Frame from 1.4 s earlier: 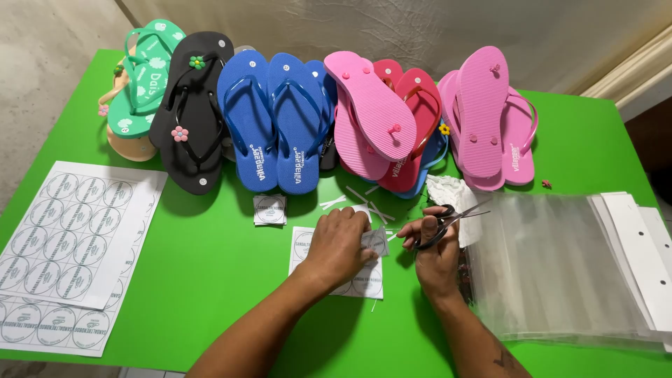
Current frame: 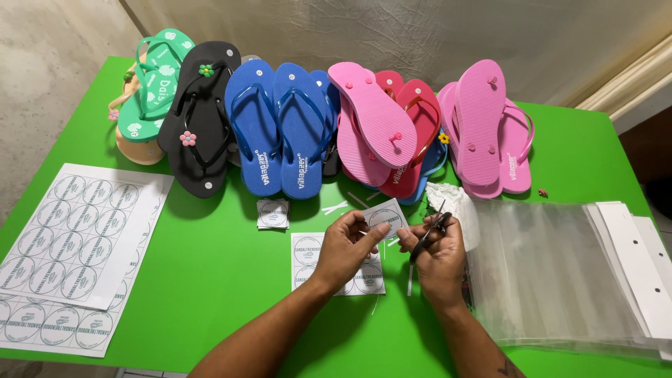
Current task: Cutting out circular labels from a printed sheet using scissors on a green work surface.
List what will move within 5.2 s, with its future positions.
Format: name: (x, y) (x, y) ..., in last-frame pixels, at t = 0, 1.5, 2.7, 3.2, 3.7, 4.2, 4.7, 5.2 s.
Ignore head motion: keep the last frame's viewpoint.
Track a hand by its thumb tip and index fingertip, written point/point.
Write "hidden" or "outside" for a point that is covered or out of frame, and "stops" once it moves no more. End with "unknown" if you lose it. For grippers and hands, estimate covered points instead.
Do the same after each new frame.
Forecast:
black-handled scissors: (430, 232) (438, 232) (432, 238) (493, 191) (459, 171) (405, 197) (396, 204) (394, 205)
square paper label with round logo: (385, 218) (390, 219) (391, 154) (385, 155) (393, 167) (369, 149) stops
left hand: (388, 227)/(379, 228) (388, 224)/(384, 229) (392, 169)/(384, 165) (387, 175)/(377, 159) (398, 183)/(401, 165) (380, 165)/(382, 155) stops
right hand: (401, 231)/(426, 221) (407, 230)/(430, 222) (410, 240)/(409, 229) (442, 184)/(464, 165) (416, 185)/(439, 155) (389, 203)/(383, 220) (386, 212)/(378, 237) (385, 212)/(381, 242)

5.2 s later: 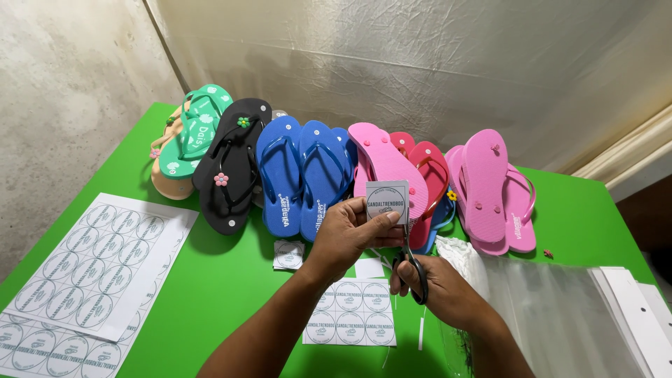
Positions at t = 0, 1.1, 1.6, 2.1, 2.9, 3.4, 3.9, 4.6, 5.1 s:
right hand: (401, 262)/(395, 292) (404, 262)/(396, 293) (403, 262)/(397, 293) (401, 262)/(396, 295) (397, 262)/(396, 296) (395, 262)/(396, 297) (392, 264)/(394, 298) (385, 268)/(393, 299) (387, 268)/(395, 298)

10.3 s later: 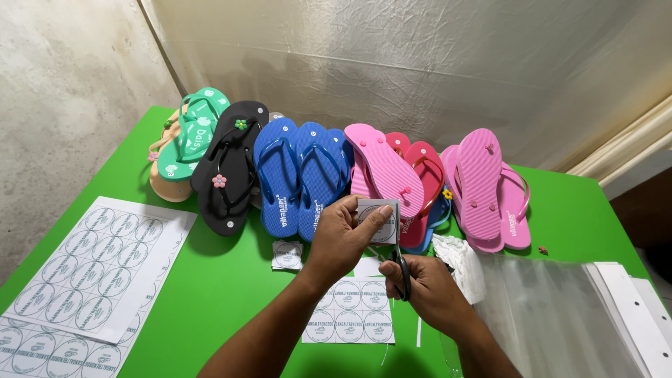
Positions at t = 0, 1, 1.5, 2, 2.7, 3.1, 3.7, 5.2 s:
black-handled scissors: (399, 252) (400, 252) (400, 251) (403, 252) (403, 251) (402, 251) (465, 228) (461, 238)
square paper label with round logo: (378, 220) (379, 222) (378, 222) (381, 226) (382, 227) (382, 227) (386, 230) (397, 225)
left hand: (388, 211)/(386, 213) (389, 211)/(389, 214) (389, 211)/(388, 213) (394, 215)/(392, 220) (395, 216)/(393, 219) (394, 215)/(393, 220) (400, 222)/(397, 223) (406, 229)/(405, 227)
right hand: (382, 263)/(389, 295) (383, 263)/(390, 294) (381, 264)/(389, 295) (385, 261)/(391, 292) (383, 260)/(389, 293) (382, 260)/(390, 292) (451, 229)/(434, 261) (422, 238)/(444, 230)

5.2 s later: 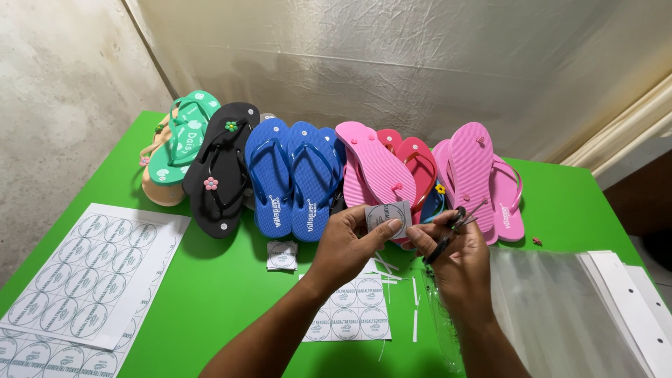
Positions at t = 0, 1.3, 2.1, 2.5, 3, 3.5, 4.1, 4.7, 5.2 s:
black-handled scissors: (452, 231) (396, 250) (394, 250) stops
square paper label with round logo: (388, 220) (375, 207) (372, 204) (373, 205) (373, 204) (371, 203) stops
left hand: (397, 224)/(397, 222) (380, 212)/(382, 205) (377, 209)/(379, 205) (378, 210)/(382, 204) (378, 209)/(381, 204) (377, 209)/(381, 204) (377, 208)/(380, 203) (377, 208)/(379, 202) (373, 202)/(376, 200)
right hand: (413, 233)/(435, 224) (388, 258)/(382, 288) (382, 260)/(384, 291) (383, 259)/(384, 291) (383, 259)/(384, 292) (380, 258)/(384, 295) (378, 258)/(385, 297) (377, 260)/(386, 294) (374, 263)/(386, 293)

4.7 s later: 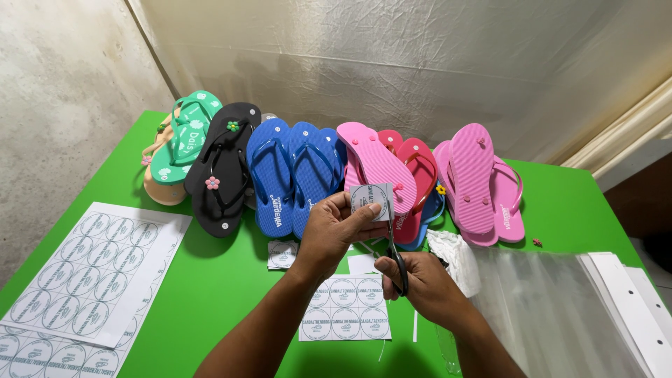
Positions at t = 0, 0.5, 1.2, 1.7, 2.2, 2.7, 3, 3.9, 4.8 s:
square paper label with round logo: (372, 203) (367, 205) (370, 209) (369, 209) (369, 208) (364, 212) (369, 217) stops

